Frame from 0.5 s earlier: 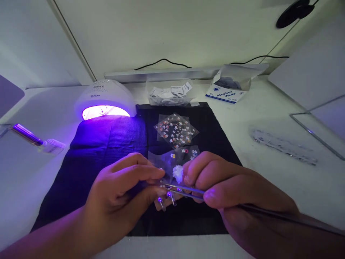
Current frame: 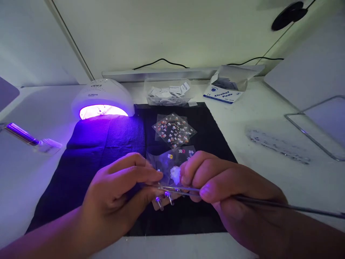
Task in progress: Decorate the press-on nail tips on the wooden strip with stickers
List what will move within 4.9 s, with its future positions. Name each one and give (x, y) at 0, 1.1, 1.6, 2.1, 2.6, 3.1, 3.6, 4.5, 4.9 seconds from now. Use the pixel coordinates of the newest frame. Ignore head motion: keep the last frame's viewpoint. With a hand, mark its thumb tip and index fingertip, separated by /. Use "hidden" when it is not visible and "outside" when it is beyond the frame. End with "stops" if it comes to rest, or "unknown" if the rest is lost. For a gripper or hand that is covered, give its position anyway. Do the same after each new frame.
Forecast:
clear flower sticker sheet: (171, 167) (171, 167) (172, 167) (172, 167) (171, 168) (171, 168) (171, 169) (171, 170) (170, 178)
left hand: (157, 182)/(163, 181) (162, 185)/(166, 180) (164, 186)/(169, 178) (164, 187)/(169, 178) (164, 187)/(169, 178) (164, 187)/(168, 178) (164, 188)/(168, 175) (164, 189)/(169, 177) (161, 190)/(170, 176)
right hand: (221, 207)/(200, 212) (209, 192)/(198, 202) (212, 196)/(199, 205) (213, 193)/(198, 199) (211, 196)/(193, 201) (215, 200)/(192, 201) (224, 201)/(200, 202) (210, 193)/(193, 199) (212, 194)/(194, 203)

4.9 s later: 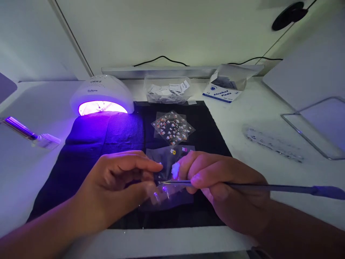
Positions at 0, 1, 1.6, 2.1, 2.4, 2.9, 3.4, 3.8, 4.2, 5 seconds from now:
blue tweezers: (248, 187) (241, 192) (242, 194) (244, 168) (234, 151) (236, 157) (289, 176) (262, 163) (253, 156) (310, 145)
clear flower sticker sheet: (168, 173) (166, 177) (165, 177) (149, 142) (141, 142) stops
wooden strip with nail tips: (168, 192) (168, 192) (168, 192) (168, 192) (168, 192) (168, 192) (177, 191) (185, 194) (179, 185) (176, 191)
small blue flower sticker: (160, 183) (158, 189) (157, 192) (164, 173) (168, 166) (165, 174) (186, 188) (188, 178) (190, 175) (214, 158)
left hand: (159, 184)/(169, 170) (155, 176)/(170, 173) (154, 173)/(167, 170) (136, 139)/(137, 132) (125, 135)/(127, 124) (137, 189)/(140, 173) (146, 192)/(148, 185) (157, 200)/(165, 175) (161, 193)/(170, 174) (174, 208)/(170, 164)
right hand: (209, 186)/(191, 193) (201, 192)/(188, 207) (202, 199)/(189, 211) (211, 165)/(205, 165) (199, 149)/(207, 149) (198, 160)/(206, 158) (240, 182)/(227, 183) (230, 163)/(223, 170) (224, 154)/(222, 158) (284, 141)/(262, 143)

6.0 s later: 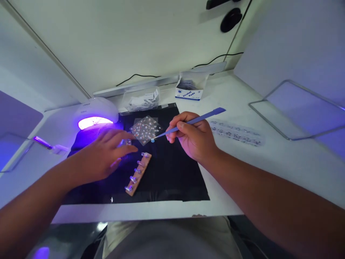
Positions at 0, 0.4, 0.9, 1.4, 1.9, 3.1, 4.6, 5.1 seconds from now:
left hand: (120, 156)/(136, 152) (125, 163)/(128, 166) (138, 169)/(140, 170) (142, 165)/(140, 171) (141, 167)/(130, 178) (137, 166)/(144, 173) (138, 168)/(139, 173) (133, 162)/(134, 168)
right hand: (173, 123)/(172, 125) (175, 119)/(175, 122) (172, 119)/(172, 123) stops

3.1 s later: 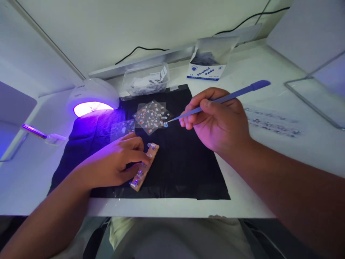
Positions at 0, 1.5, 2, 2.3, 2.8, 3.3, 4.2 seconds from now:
blue tweezers: (217, 101) (214, 102) (215, 102) (219, 100) (225, 102) (223, 106) (224, 106)
wooden strip with nail tips: (144, 167) (144, 166) (144, 167) (146, 168) (143, 160) stops
left hand: (143, 161)/(151, 168) (144, 162)/(145, 168) (138, 156)/(140, 163) (136, 170)/(137, 160) (127, 175)/(125, 158) (149, 176)/(148, 171) (135, 163)/(135, 165)
right hand: (197, 94)/(195, 107) (194, 96)/(193, 105) (194, 97)/(194, 105) (201, 91)/(196, 105) (200, 94)/(198, 106) (195, 102)/(193, 110) (196, 101)/(194, 110)

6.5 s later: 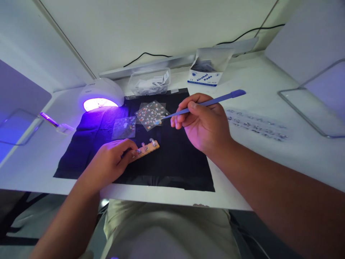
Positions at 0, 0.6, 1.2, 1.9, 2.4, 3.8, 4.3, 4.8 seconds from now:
left hand: (135, 150)/(137, 153) (133, 148)/(137, 149) (135, 152)/(139, 154) (136, 150)/(139, 153) (138, 149)/(139, 153) (139, 149)/(142, 141) (141, 148)/(141, 140) (125, 161)/(128, 141)

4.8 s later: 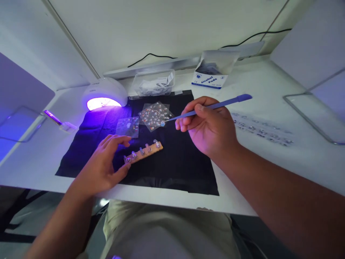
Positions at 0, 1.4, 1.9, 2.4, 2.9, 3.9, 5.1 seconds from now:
blue tweezers: (208, 108) (204, 107) (204, 107) (203, 107) (200, 108) (197, 107) (194, 109)
left hand: (128, 162)/(131, 142) (132, 154)/(136, 149) (132, 154)/(137, 148) (133, 154)/(138, 146) (135, 153)/(138, 145) (135, 153)/(137, 144) (123, 163)/(129, 144)
right hand: (191, 101)/(189, 110) (188, 101)/(187, 109) (188, 102)/(187, 109) (188, 100)/(186, 110) (186, 103)/(185, 111) (187, 99)/(185, 110) (184, 103)/(182, 112)

